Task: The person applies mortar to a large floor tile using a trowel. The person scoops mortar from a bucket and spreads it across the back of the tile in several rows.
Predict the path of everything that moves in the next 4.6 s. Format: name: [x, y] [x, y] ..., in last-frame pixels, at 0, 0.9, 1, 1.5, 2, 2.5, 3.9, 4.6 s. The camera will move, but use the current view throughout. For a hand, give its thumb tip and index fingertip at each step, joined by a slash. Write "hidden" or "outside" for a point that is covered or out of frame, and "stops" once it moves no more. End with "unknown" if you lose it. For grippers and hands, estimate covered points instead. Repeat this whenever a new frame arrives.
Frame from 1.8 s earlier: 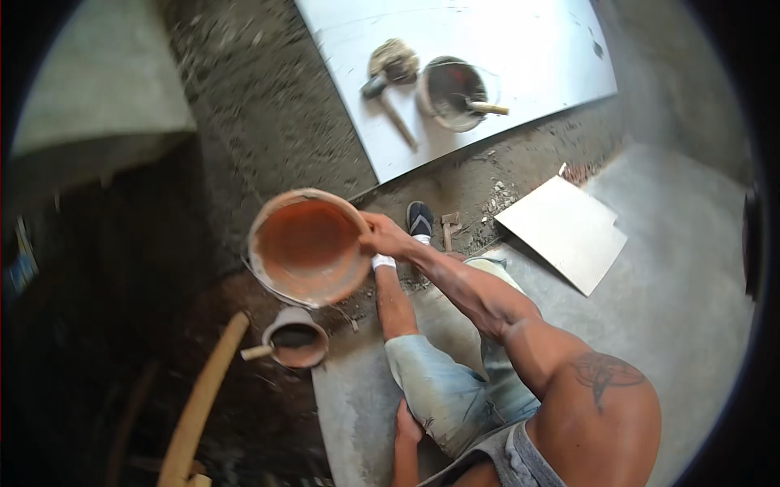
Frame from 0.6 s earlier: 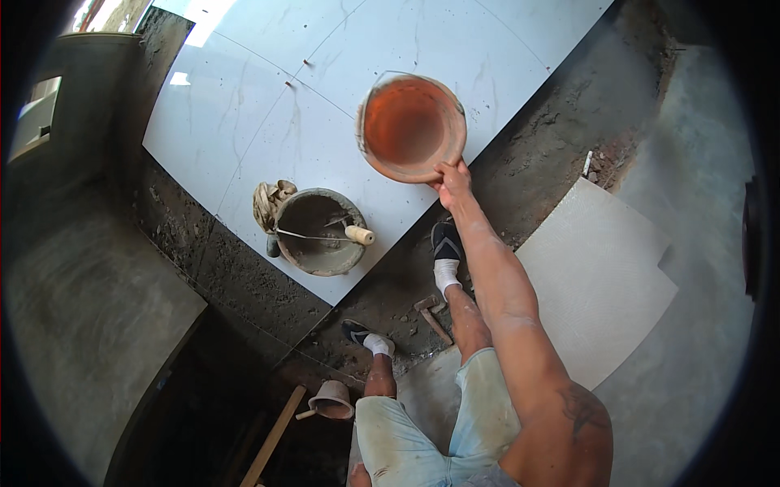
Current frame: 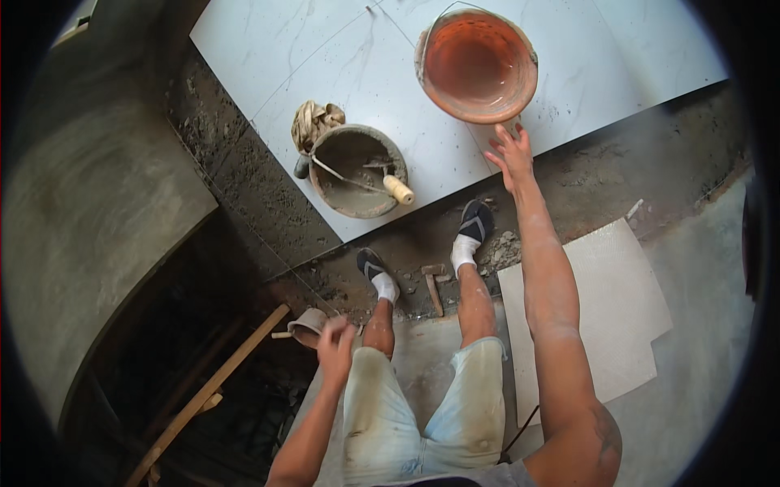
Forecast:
grey mortar bucket: [357, 172] [474, 214] [509, 219] [657, 197] stops
wooden-handled trowel: [391, 181] [500, 257] [528, 264] [647, 229] [661, 228] stops
large notched floor tile: [585, 314] [585, 314] [585, 314] [585, 314] [585, 314] [584, 313] [590, 353] [681, 413]
left hand: [350, 327]/[346, 320] [468, 212]/[460, 213] [521, 217]/[509, 214] [673, 197]/[665, 196] [607, 230]/[603, 215] [288, 287]/[287, 283] [383, 303]/[382, 288] [508, 271]/[503, 247]
right hand: [497, 128]/[508, 122] [490, 313]/[491, 307] [482, 322]/[482, 317] [435, 354]/[430, 339] [452, 379]/[459, 365] [582, 363]/[591, 388] [605, 399]/[605, 405] unknown

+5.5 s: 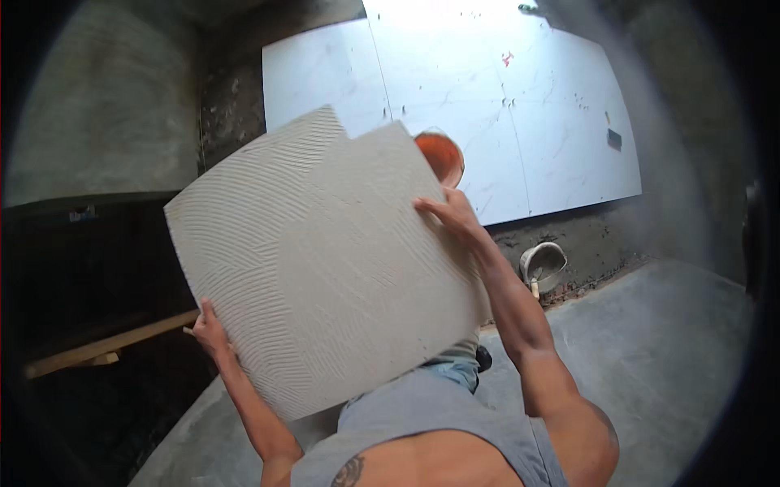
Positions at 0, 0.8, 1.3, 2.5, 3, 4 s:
large notched floor tile: [323, 258] [311, 281] [322, 267] [319, 264] stops
left hand: [203, 304]/[214, 314] [252, 359]/[257, 362] [255, 344]/[269, 349] [253, 333]/[268, 342] [250, 338]/[255, 340] [252, 333]/[260, 339]
right hand: [414, 204]/[422, 202] [412, 154]/[414, 148] [438, 155]/[435, 147] [318, 230]/[308, 188] [426, 166]/[427, 166] [342, 243]/[329, 215]

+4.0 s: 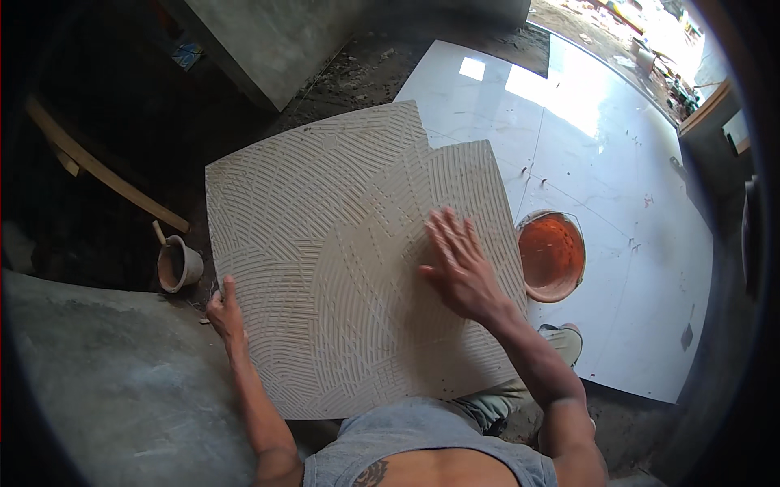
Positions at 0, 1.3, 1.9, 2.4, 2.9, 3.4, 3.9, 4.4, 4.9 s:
large notched floor tile: [360, 268] [360, 254] [362, 261] [366, 253] [371, 255] [375, 244] [379, 238] [376, 249] [370, 254]
left hand: [225, 273]/[230, 289] [196, 275]/[225, 272] [195, 268]/[206, 269] [199, 268]/[194, 265] [213, 256]/[214, 253] [235, 235]/[246, 265] [228, 225]/[232, 222] [225, 232]/[233, 234] [224, 231]/[219, 236]
right hand: [430, 258]/[442, 211] [293, 359]/[259, 319] [529, 231]/[538, 227] [547, 233]/[551, 236] [564, 231]/[571, 214] [305, 168]/[311, 122] [292, 383]/[256, 348] [394, 366]/[385, 321] [544, 279]/[553, 273]

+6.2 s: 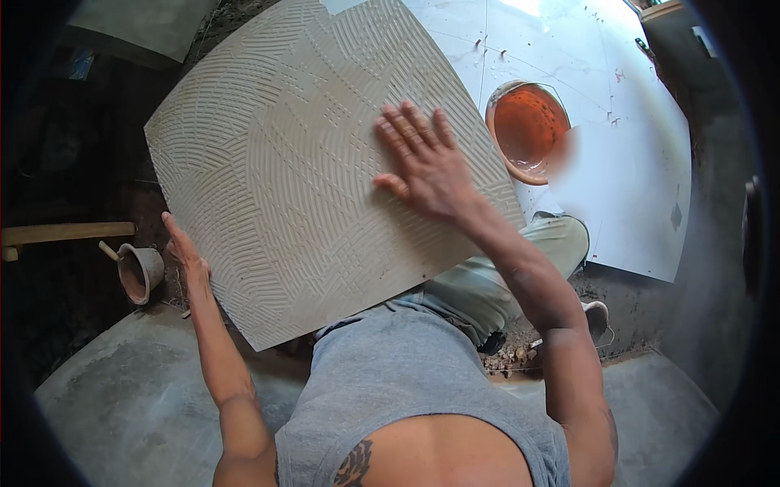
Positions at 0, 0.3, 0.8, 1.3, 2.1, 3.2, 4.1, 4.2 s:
large notched floor tile: [323, 164] [322, 168] [330, 181] [345, 184] [332, 160] [507, 141] [499, 147] [509, 149]
left hand: [168, 209]/[184, 212] [173, 208]/[188, 212] [190, 198]/[203, 222] [200, 200]/[212, 227] [180, 191]/[194, 205] [436, 51]/[431, 69] [420, 111]/[409, 110] [434, 146]/[425, 135]
right hand: [370, 203]/[370, 137] [457, 276]/[457, 211] [286, 348]/[245, 316] [378, 329]/[340, 298] [486, 119]/[493, 129] [607, 179]/[603, 192] [613, 197]/[619, 208] [621, 208]/[630, 218]

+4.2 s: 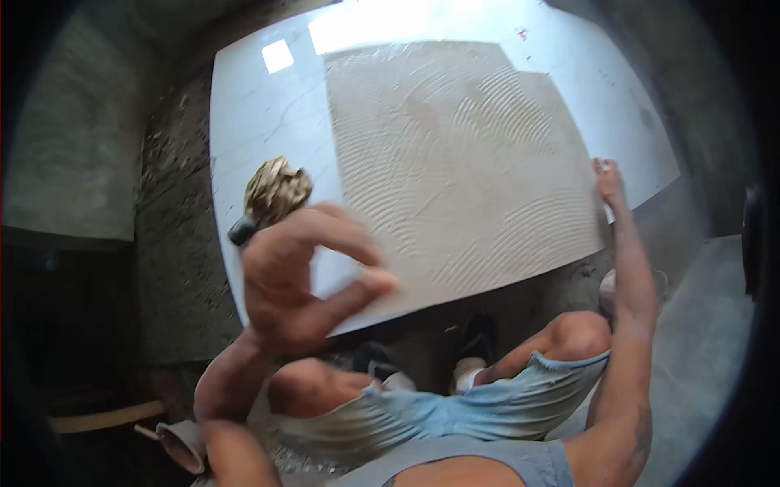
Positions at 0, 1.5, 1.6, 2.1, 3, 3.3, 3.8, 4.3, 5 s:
grey mortar bucket: [619, 293] [619, 293] [619, 293] [619, 293] [617, 291] [611, 293] [606, 296] [605, 296] [605, 309]
wooden-handled trowel: hidden [642, 301] [642, 301] [642, 301] [626, 301] [637, 300] [654, 324] [637, 316] [617, 327]
large notched floor tile: [461, 170] [504, 165] [533, 186] stops
left hand: [390, 279]/[370, 268] [314, 209]/[305, 218] [328, 212]/[315, 220] [306, 164]/[286, 155] [614, 301]/[601, 276] [601, 294]/[595, 279] [597, 299]/[591, 283] [592, 301]/[592, 271] [593, 305]/[598, 272]
right hand: [597, 157]/[608, 159] [558, 155]/[559, 158] [580, 175]/[588, 171] [651, 276]/[648, 279] [618, 316]/[625, 303] [639, 320]/[642, 313] [654, 342]/[660, 338] [639, 336]/[642, 333] [619, 342]/[619, 344]

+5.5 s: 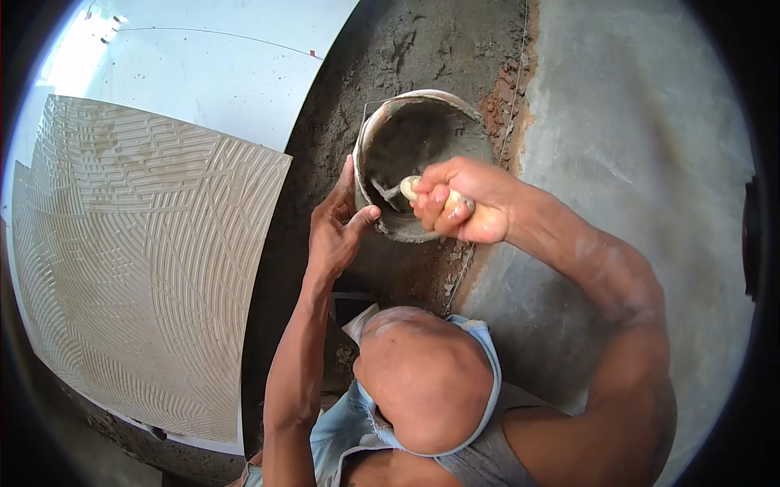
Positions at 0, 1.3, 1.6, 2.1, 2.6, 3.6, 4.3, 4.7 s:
wooden-handled trowel: [407, 189] [473, 124] [472, 175] [461, 203] [415, 202] [444, 164] [456, 132] [480, 175]
left hand: [381, 206]/[349, 158] [394, 177]/[366, 131] [402, 181]/[377, 133] [392, 185]/[371, 136] [384, 180]/[364, 129] [390, 166]/[367, 119] [391, 177]/[369, 126] [393, 186]/[370, 135]
right hand: [417, 176]/[424, 181] [495, 129]/[483, 109] [483, 164]/[504, 169] [478, 228]/[460, 207] [432, 205]/[415, 201] [474, 178]/[458, 153] [486, 138]/[479, 127] [504, 191]/[489, 168]

